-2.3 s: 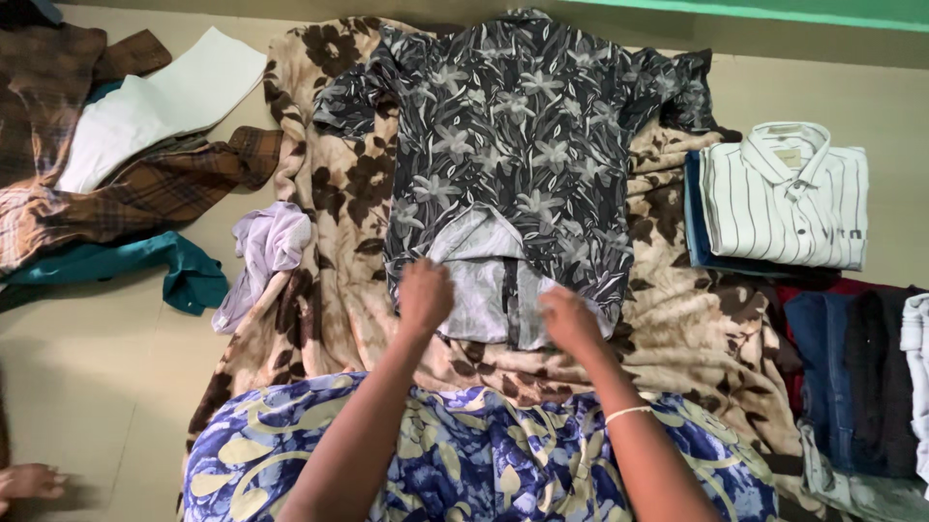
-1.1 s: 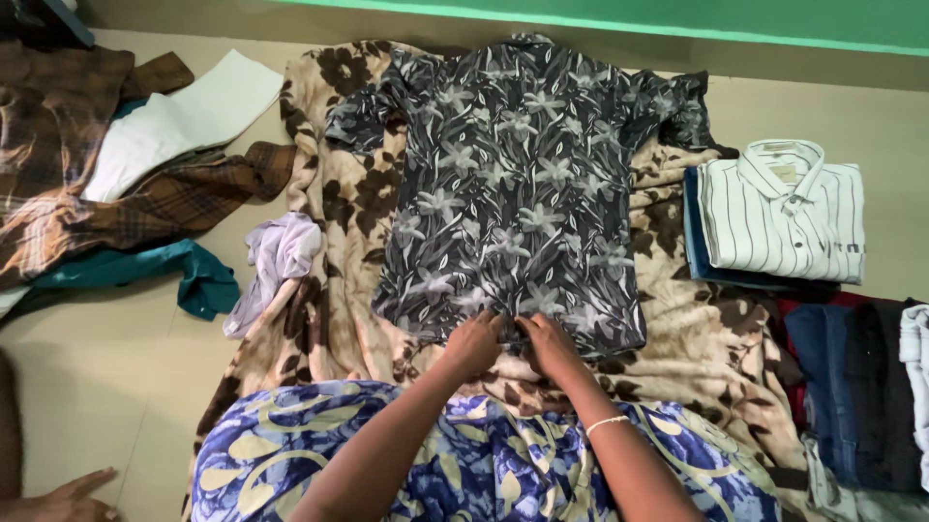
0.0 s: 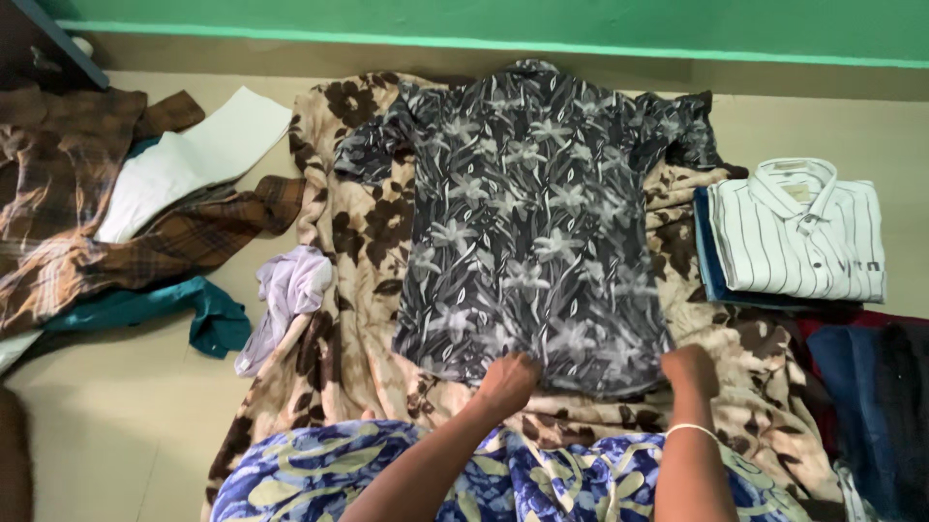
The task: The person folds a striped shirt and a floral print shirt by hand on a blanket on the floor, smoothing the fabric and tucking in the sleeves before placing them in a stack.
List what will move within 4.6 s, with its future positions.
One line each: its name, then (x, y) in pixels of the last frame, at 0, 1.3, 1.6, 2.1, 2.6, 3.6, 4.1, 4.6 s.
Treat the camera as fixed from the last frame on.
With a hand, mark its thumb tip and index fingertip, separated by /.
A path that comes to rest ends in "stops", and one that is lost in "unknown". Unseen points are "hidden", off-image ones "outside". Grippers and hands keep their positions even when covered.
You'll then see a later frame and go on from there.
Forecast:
left hand: (522, 379)/(528, 372) (495, 320)/(476, 280) (504, 353)/(490, 311) (466, 309)/(451, 274) (466, 310)/(454, 272) (463, 311)/(448, 273) (459, 310)/(444, 274) (471, 313)/(452, 274)
right hand: (666, 358)/(676, 363) (573, 327)/(596, 290) (544, 342)/(560, 306) (607, 283)/(609, 292) (613, 200)/(625, 182) (507, 179)/(535, 156) (472, 227)/(488, 210) (570, 301)/(592, 276)

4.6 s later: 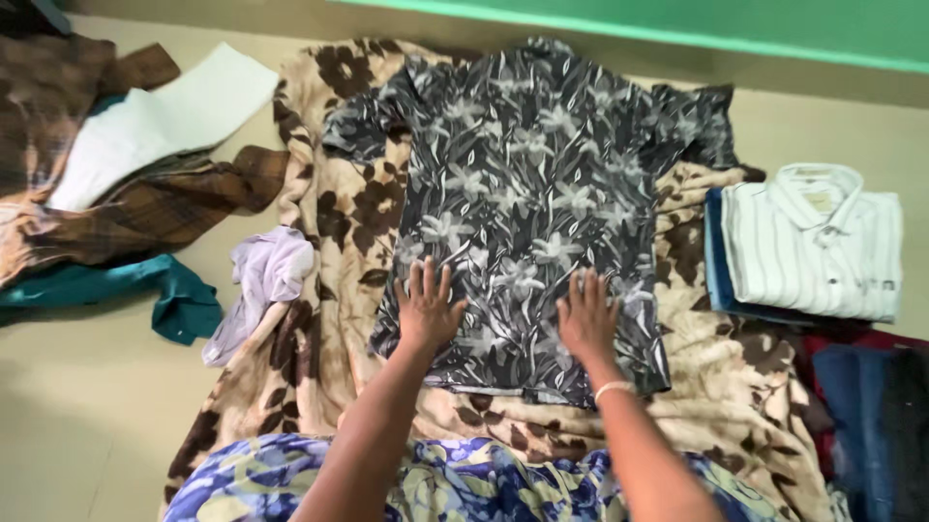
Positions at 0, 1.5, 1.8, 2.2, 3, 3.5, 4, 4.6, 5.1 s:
left hand: (464, 304)/(446, 262) (451, 362)/(446, 363) (502, 418)/(507, 403) (507, 421)/(508, 394) (502, 412)/(511, 389) (503, 411)/(510, 389) (506, 403)/(508, 386) (507, 400)/(511, 386) (482, 416)/(485, 400)
right hand: (567, 295)/(590, 270) (632, 363)/(648, 345) (551, 412)/(535, 366) (566, 417)/(528, 371) (572, 398)/(529, 367) (565, 396)/(528, 366) (567, 385)/(530, 362) (561, 382)/(531, 362) (559, 380)/(531, 361)

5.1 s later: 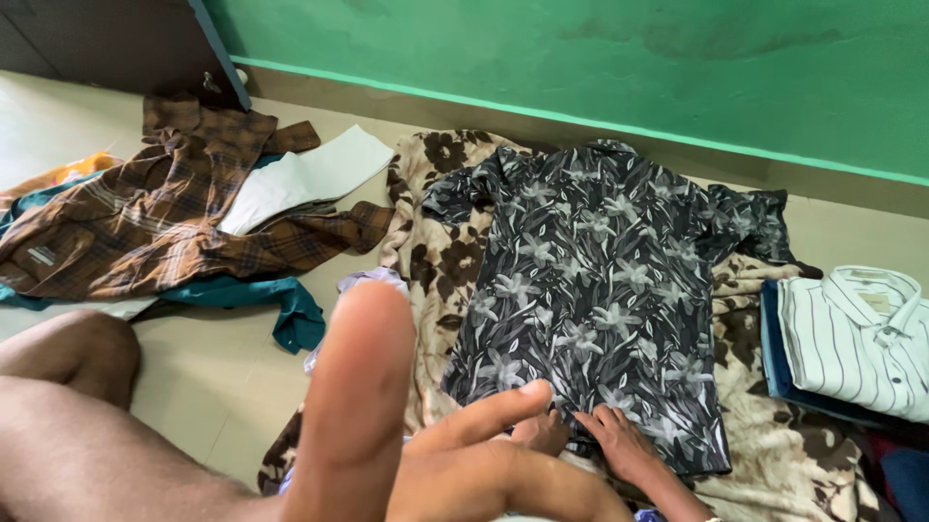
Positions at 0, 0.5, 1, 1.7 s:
left hand: (525, 457)/(530, 443) (538, 444)/(542, 433) (548, 442)/(551, 433) (551, 446)/(552, 439)

